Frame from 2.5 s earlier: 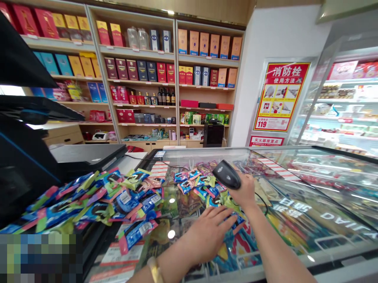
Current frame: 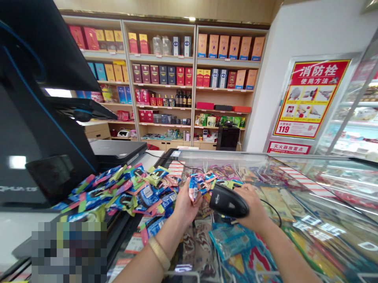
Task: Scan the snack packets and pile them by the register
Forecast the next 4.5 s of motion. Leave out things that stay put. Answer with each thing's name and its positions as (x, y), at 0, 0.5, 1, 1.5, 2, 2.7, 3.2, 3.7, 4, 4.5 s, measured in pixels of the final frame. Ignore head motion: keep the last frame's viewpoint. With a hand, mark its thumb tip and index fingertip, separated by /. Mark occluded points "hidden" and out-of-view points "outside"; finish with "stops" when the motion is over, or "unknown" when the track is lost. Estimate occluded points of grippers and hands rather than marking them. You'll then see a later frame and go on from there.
black handheld barcode scanner: (228, 201) (229, 200) (242, 185) (243, 183) (242, 183) (242, 185) (229, 193) (229, 193) (230, 192) (232, 188)
pale pink and blue snack packet: (194, 189) (196, 189) (190, 229) (183, 231) stops
blue snack packet with pink edges: hidden hidden hidden hidden (197, 180) (197, 179) (194, 178) (196, 178) (193, 178) (183, 210)
left hand: (192, 177)/(193, 189) (192, 175)/(194, 187) (193, 213)/(195, 213) (203, 204)/(206, 187) (204, 199)/(205, 187) (195, 179)/(195, 176) (187, 173)/(200, 175) (191, 174)/(201, 175) (198, 176)/(200, 173) (182, 214)/(188, 200)
right hand: (233, 208)/(230, 206) (234, 207)/(229, 203) (244, 193)/(241, 185) (245, 191)/(244, 185) (244, 192)/(242, 186) (243, 192)/(241, 187) (235, 201)/(231, 193) (233, 201)/(230, 194) (235, 201)/(232, 195) (233, 196)/(235, 193)

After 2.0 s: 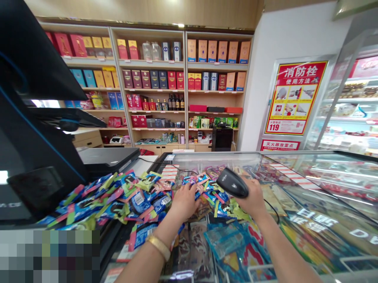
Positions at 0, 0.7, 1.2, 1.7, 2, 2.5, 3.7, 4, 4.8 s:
black handheld barcode scanner: (233, 183) (232, 184) (221, 194) (221, 194) (222, 193) (223, 188) (227, 185) (227, 186) (220, 198)
blue snack packet with pink edges: (190, 183) (190, 182) (186, 182) (188, 182) (185, 181) (177, 214) hidden hidden hidden
blue snack packet with pink edges: hidden hidden hidden hidden hidden (188, 183) (193, 186) (184, 183) (186, 191)
left hand: (198, 201)/(198, 190) (187, 182)/(188, 180) (180, 177)/(192, 178) (183, 177)/(193, 178) (190, 179)/(192, 176) (176, 218)/(181, 204) (192, 193)/(193, 178) (185, 187)/(184, 180) (185, 186)/(190, 185)
right hand: (235, 191)/(233, 185) (234, 192)/(232, 186) (227, 201)/(222, 193) (224, 201)/(221, 195) (227, 201)/(223, 195) (225, 196)/(226, 193) (228, 191)/(228, 186) (227, 193)/(229, 190) (225, 205)/(222, 201)

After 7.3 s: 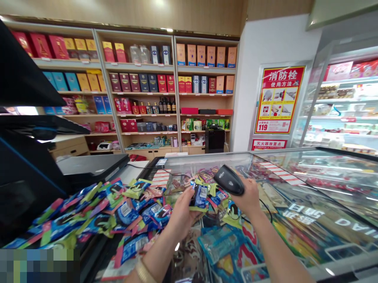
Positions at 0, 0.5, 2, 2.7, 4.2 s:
black handheld barcode scanner: (229, 180) (218, 194) (232, 179) (229, 179) (218, 192)
blue and green snack packet: (198, 196) (184, 188) hidden hidden hidden
blue and green snack packet: hidden hidden (199, 184) (203, 186) (180, 186)
right hand: (229, 188)/(230, 183) (217, 201)/(218, 196) (233, 186)/(234, 183) (229, 186)/(231, 181) (219, 200)/(218, 195)

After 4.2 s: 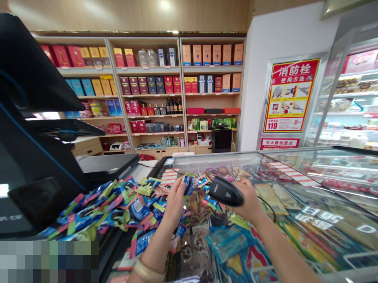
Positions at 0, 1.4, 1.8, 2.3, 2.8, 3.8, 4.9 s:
black handheld barcode scanner: (226, 192) (239, 177) (237, 179) (238, 178) (229, 188) (233, 185) (237, 180)
blue snack packet with pink edges: hidden hidden (213, 190) (201, 189) (193, 186) (168, 183) hidden
left hand: (184, 182)/(187, 177) (208, 179)/(205, 177) (213, 193)/(216, 190) (198, 187)/(200, 182) (189, 186)/(190, 181) (169, 186)/(170, 176) (218, 218)/(220, 204)
right hand: (227, 200)/(226, 194) (240, 185)/(241, 182) (240, 186)/(239, 182) (239, 186)/(240, 181) (231, 196)/(229, 189) (235, 192)/(233, 186) (239, 188)/(239, 184)

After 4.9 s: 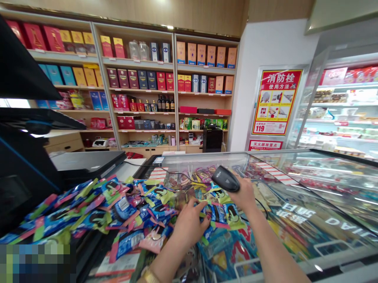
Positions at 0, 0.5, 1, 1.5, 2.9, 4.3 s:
black handheld barcode scanner: (226, 179) (225, 181) (217, 190) (215, 191) (226, 178) (213, 191)
blue and green snack packet: (206, 211) (186, 188) (180, 181) (181, 181) (148, 192) (148, 192)
blue snack packet with pink and green edges: (209, 230) (209, 230) (209, 230) (209, 230) (206, 227) (180, 184)
left hand: (206, 216)/(208, 203) (182, 188)/(185, 182) (179, 185)/(174, 179) (180, 184)/(176, 181) (208, 250)/(209, 210) (178, 184)/(186, 184)
right hand: (227, 186)/(227, 183) (226, 188)/(226, 185) (214, 198)/(214, 191) (213, 199)/(215, 196) (227, 186)/(227, 178) (214, 199)/(214, 196)

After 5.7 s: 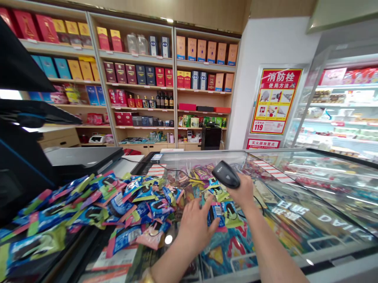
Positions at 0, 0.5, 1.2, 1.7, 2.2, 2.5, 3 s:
black handheld barcode scanner: (226, 175) (224, 175) (214, 186) (212, 188) (218, 183) (224, 178) (231, 174)
blue snack packet with pink edges: (217, 214) (212, 214) (177, 184) (180, 185) hidden hidden hidden
left hand: (215, 219)/(212, 196) (215, 226)/(213, 201) (179, 189)/(179, 174) (180, 190)/(182, 174) (144, 182)/(130, 175) (159, 178)/(149, 166) (223, 236)/(229, 212)
right hand: (227, 182)/(227, 179) (225, 183)/(225, 178) (216, 193)/(215, 189) (215, 195)/(213, 192) (221, 191)/(218, 186) (226, 186)/(225, 180) (232, 182)/(234, 179)

